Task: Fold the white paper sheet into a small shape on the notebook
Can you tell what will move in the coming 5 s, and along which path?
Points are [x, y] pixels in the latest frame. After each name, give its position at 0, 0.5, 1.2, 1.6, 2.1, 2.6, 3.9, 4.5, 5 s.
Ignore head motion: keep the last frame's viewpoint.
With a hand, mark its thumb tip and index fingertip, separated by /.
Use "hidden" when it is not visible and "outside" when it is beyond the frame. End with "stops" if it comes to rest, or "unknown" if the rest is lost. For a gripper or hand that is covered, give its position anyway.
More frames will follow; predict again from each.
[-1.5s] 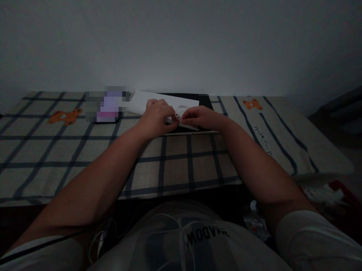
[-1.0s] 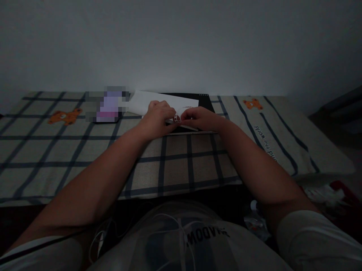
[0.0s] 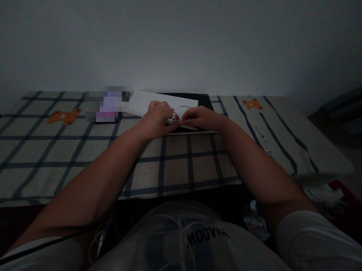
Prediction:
white paper sheet: [163, 101] [163, 100] [162, 100] [162, 100] [160, 100] [159, 100] [157, 100] stops

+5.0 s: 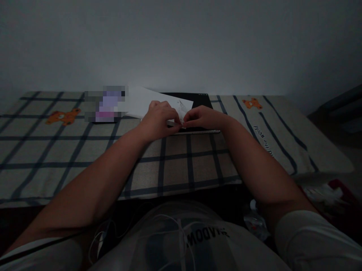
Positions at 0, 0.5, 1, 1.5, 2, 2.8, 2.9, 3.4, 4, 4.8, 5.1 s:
white paper sheet: [154, 99] [153, 100] [149, 103] [157, 114] [160, 114] stops
perforated white paper strip: [182, 111] [183, 115] [183, 113] [191, 94] [179, 107] [182, 112] [182, 109] [167, 116] [166, 116] [180, 111] [183, 116]
left hand: [178, 126]/[178, 125] [178, 126]/[178, 126] [179, 124]/[179, 124] [199, 133]/[199, 134] [176, 111]/[180, 99] [173, 110]/[175, 110] [173, 107]/[173, 108] [173, 112]/[174, 112] [169, 111]/[170, 111] [170, 114]/[170, 109] [172, 122]/[178, 107]
right hand: [184, 127]/[184, 128] [184, 125]/[184, 127] [186, 120]/[188, 122] [187, 97]/[191, 103] [182, 114]/[187, 119] [191, 113]/[192, 116] [193, 112]/[195, 115] [199, 114]/[197, 117] [184, 130]/[182, 130] [195, 114]/[192, 115] [198, 119]/[196, 120]

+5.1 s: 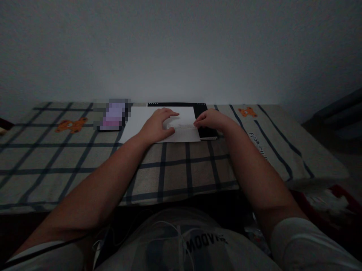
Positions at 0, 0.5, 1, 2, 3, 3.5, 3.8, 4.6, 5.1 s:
perforated white paper strip: [183, 124] [184, 127] [185, 115] [187, 116] [188, 116] [192, 116] [193, 116] [180, 118] [179, 122]
left hand: [172, 130]/[178, 116] [180, 134]/[178, 119] [175, 124]/[176, 123] [177, 124]/[175, 123] [177, 127]/[179, 121] [179, 131]/[183, 130] [179, 132]/[186, 128] [179, 125]/[179, 117] [180, 125]/[172, 121]
right hand: [197, 127]/[195, 128] [196, 129]/[196, 130] [195, 115]/[195, 116] [196, 109]/[199, 111] [198, 106]/[200, 107] [198, 108]/[200, 109] [199, 109]/[201, 110] [181, 120]/[184, 120] [180, 121]/[181, 124]

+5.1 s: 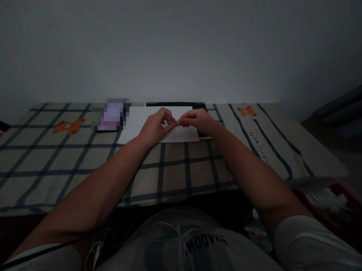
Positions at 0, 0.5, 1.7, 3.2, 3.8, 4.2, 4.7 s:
left hand: [178, 125]/[170, 121] [177, 125]/[173, 120] [180, 128]/[178, 126] [180, 124]/[177, 127] [180, 127]/[178, 128] [176, 119]/[174, 124] [177, 119]/[175, 122]
right hand: [179, 121]/[180, 124] [177, 124]/[178, 125] [185, 114]/[184, 117] [182, 117]/[182, 118] [182, 116]/[182, 118] [179, 121]/[179, 124] [177, 124]/[179, 127]

